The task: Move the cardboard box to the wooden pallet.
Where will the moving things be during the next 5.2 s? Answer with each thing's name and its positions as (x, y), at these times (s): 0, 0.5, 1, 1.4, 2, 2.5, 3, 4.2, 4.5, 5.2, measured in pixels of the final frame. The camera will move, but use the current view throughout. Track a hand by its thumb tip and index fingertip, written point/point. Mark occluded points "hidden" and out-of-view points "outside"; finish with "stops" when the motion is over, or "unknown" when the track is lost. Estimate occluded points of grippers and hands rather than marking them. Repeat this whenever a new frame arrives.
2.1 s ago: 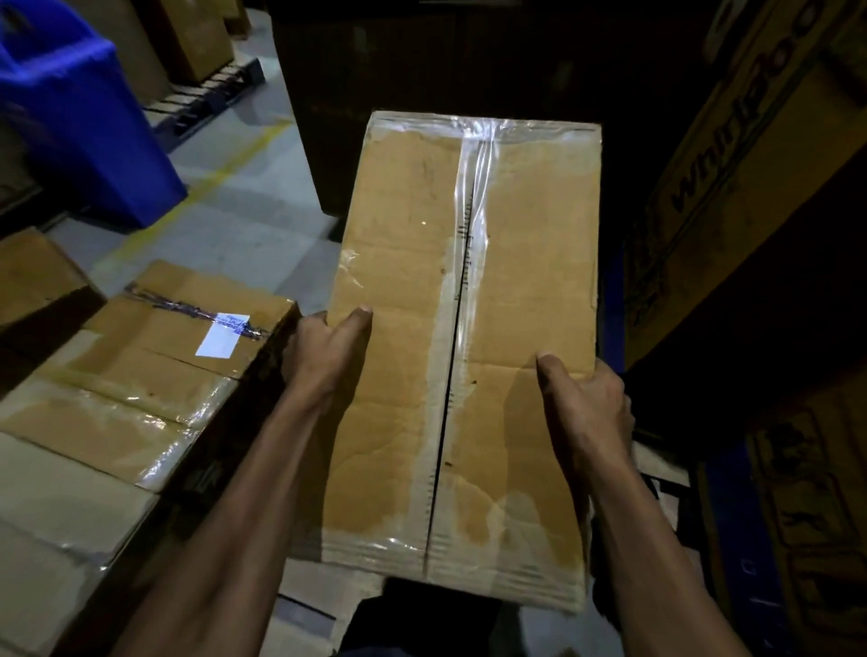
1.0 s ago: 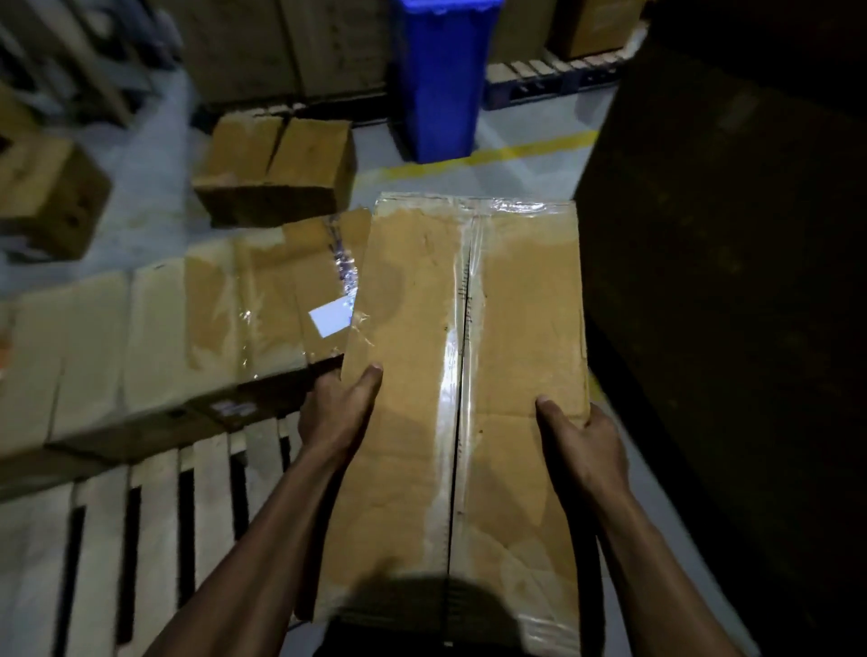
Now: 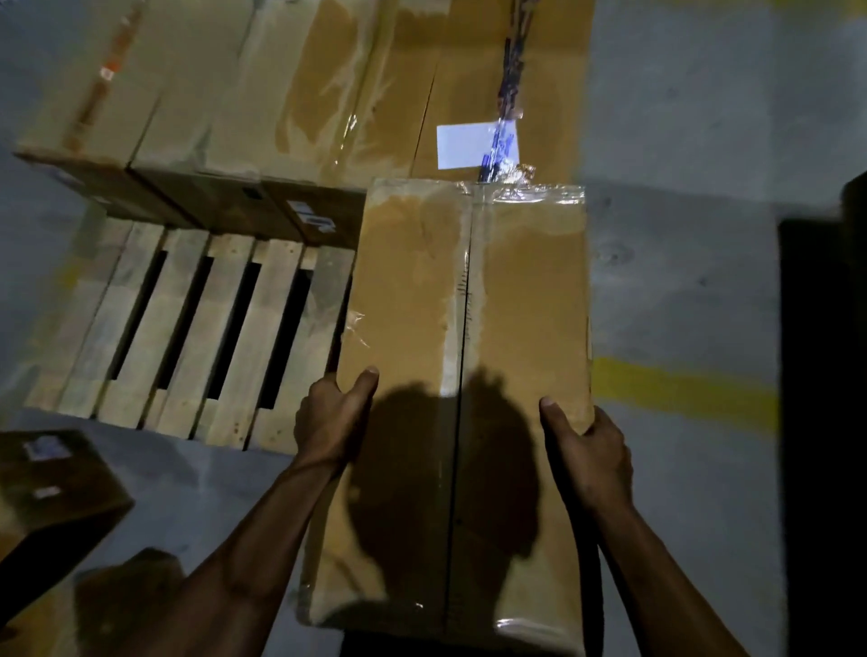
taped cardboard box: (461, 404) (457, 383) (456, 369) (458, 366) (454, 364) (459, 359) (460, 363) (462, 355) (450, 359) (457, 408)
left hand: (378, 362)/(365, 388) (387, 358)/(383, 379) (393, 341)/(383, 359) (393, 338)/(383, 360) (385, 337)/(380, 359) (388, 330)/(381, 352) (394, 341)/(369, 339) (355, 496)/(346, 451) (360, 518)/(344, 503) outside/(198, 637)
right hand: (550, 394)/(564, 404) (525, 388)/(532, 396) (520, 375)/(525, 384) (523, 372)/(525, 383) (525, 364)/(528, 375) (526, 355)/(532, 369) (513, 366)/(552, 347) (483, 531)/(492, 463) (469, 534)/(483, 511) (366, 592)/(392, 513)

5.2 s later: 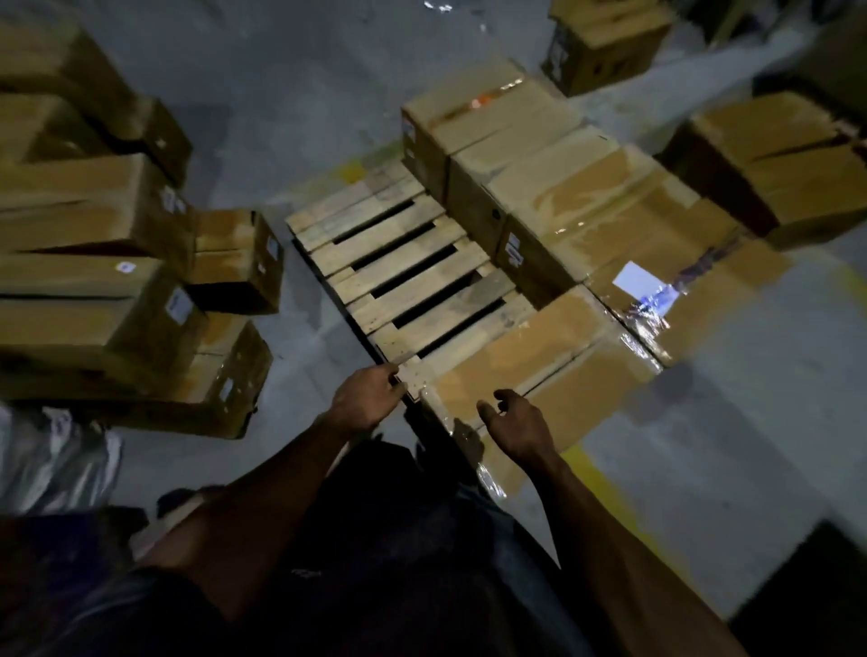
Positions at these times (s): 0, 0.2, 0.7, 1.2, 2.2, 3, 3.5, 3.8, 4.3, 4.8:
torn cardboard box with QR sticker: (88, 318) (88, 318) (88, 318) (88, 318) (41, 317) (86, 359) (100, 373) (106, 373) (48, 345) outside
left hand: (404, 382)/(396, 369) (385, 414)/(371, 396) (276, 443)/(254, 433) (120, 344)/(122, 371) outside outside outside outside outside outside
right hand: (481, 402)/(496, 394) (470, 415)/(484, 401) (359, 408)/(374, 380) (207, 321)/(227, 291) (24, 192)/(45, 188) (23, 253)/(75, 257) (40, 287)/(92, 290) (16, 269)/(74, 279) outside outside

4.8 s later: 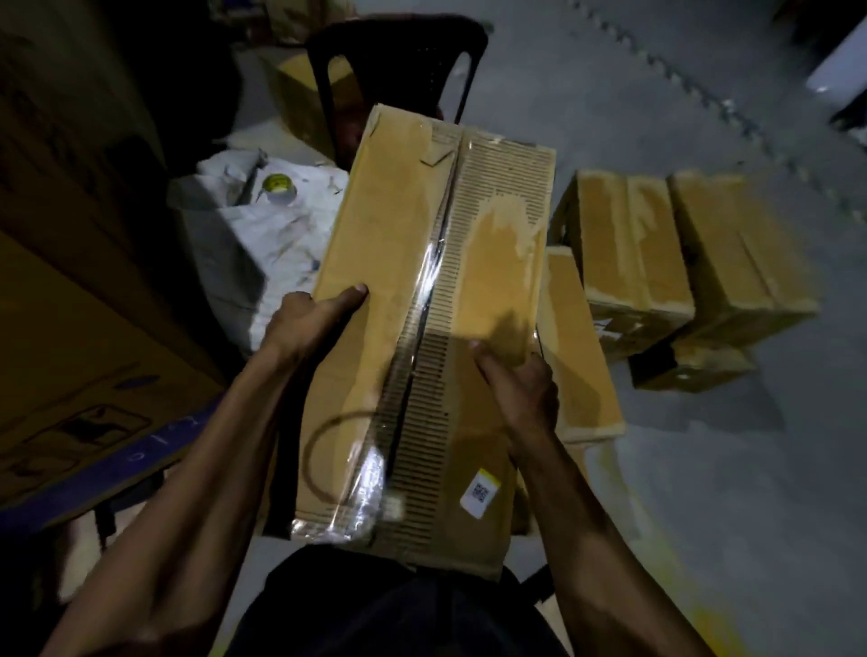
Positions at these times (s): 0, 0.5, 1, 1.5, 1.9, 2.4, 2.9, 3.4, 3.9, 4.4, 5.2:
torn cardboard box with QR sticker: (420, 339) (338, 433) outside outside outside outside outside outside outside outside outside
left hand: (359, 277)/(331, 303) (376, 327)/(353, 340) (443, 525)/(426, 500) outside outside outside outside outside outside outside outside
right hand: (481, 339)/(514, 349) (458, 442)/(496, 471) outside outside outside outside outside outside outside outside outside

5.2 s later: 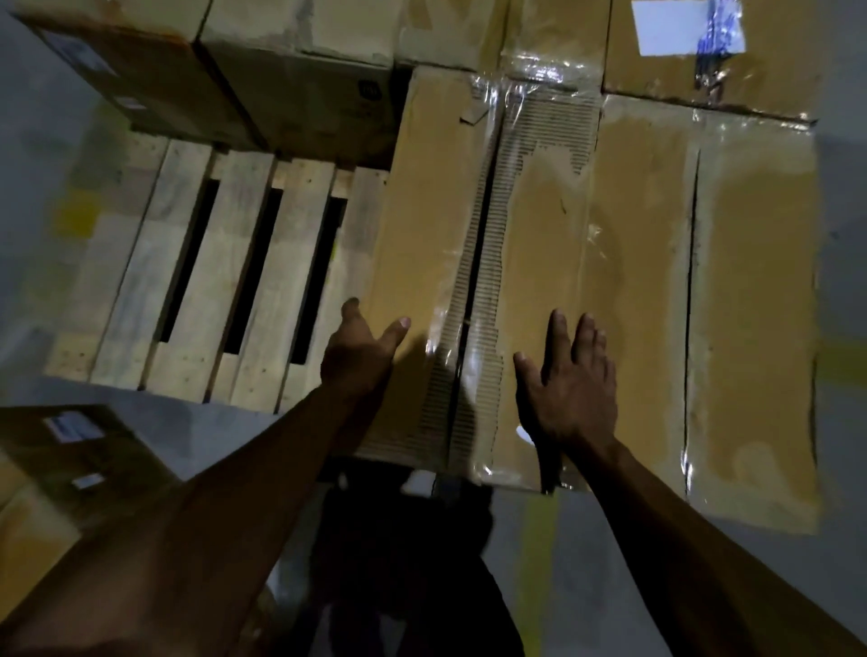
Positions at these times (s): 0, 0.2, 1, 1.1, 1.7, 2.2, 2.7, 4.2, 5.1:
torn cardboard box with QR sticker: (474, 278) (472, 283) (468, 292) (470, 293) (473, 285) (448, 352) (448, 352) hidden hidden
left hand: (408, 316)/(356, 295) (406, 374)/(354, 324) (366, 449)/(348, 378) (364, 450)/(347, 381) (369, 447)/(353, 375) (262, 536)/(238, 512) outside unknown
right hand: (524, 351)/(563, 310) (505, 418)/(554, 365) (509, 489)/(545, 405) (509, 489)/(543, 404) (514, 488)/(539, 408) (419, 591)/(471, 525) outside unknown

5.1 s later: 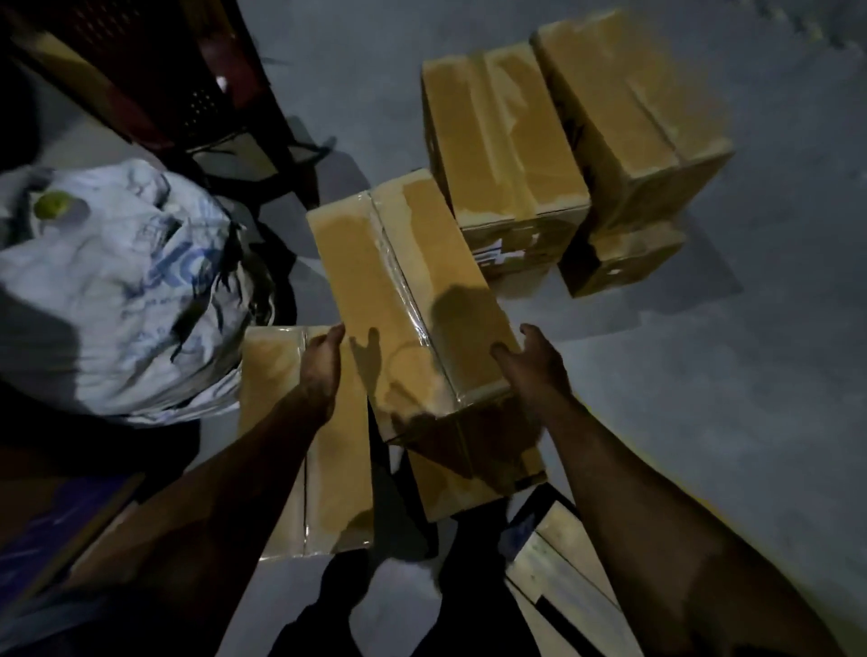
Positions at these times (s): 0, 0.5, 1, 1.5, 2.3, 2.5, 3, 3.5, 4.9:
cardboard box with pale center stripe: (413, 301) (406, 311) (408, 312) (418, 365) (422, 397) (424, 402) (445, 447) (556, 617) outside
left hand: (340, 330)/(343, 330) (366, 311)/(364, 324) (371, 314)/(369, 324) (375, 358)/(364, 374) (364, 368)/(356, 376) (353, 370)/(345, 371) (301, 433)/(299, 441) outside/(456, 615) outside
right hand: (491, 339)/(519, 323) (469, 314)/(500, 299) (453, 303)/(474, 302) (464, 353)/(489, 345) (472, 375)/(497, 376) (484, 399)/(515, 401) (441, 628)/(493, 608) outside outside

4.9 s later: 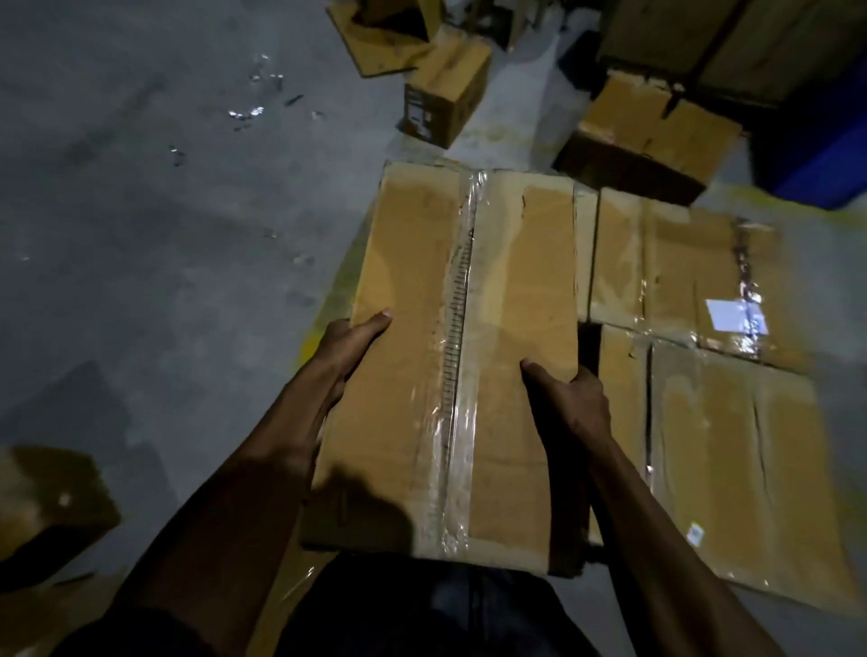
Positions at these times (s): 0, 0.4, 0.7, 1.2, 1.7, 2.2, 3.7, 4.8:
cardboard box with pale center stripe: (457, 359) (499, 390) (522, 409) (532, 420) (535, 412) (536, 412) (530, 415) (555, 427)
left hand: (395, 307)/(385, 328) (436, 348)/(423, 350) (467, 371)/(447, 384) (487, 396)/(482, 405) (493, 391)/(482, 396) (491, 392)/(478, 392) (480, 399)/(462, 404) (399, 502)/(374, 486)
right hand: (525, 352)/(547, 364) (560, 400)/(579, 411) (563, 420)/(578, 428) (562, 438)/(569, 443) (562, 435)/(581, 449) (562, 434)/(584, 423) (555, 433)/(589, 427) (485, 488)/(492, 463)

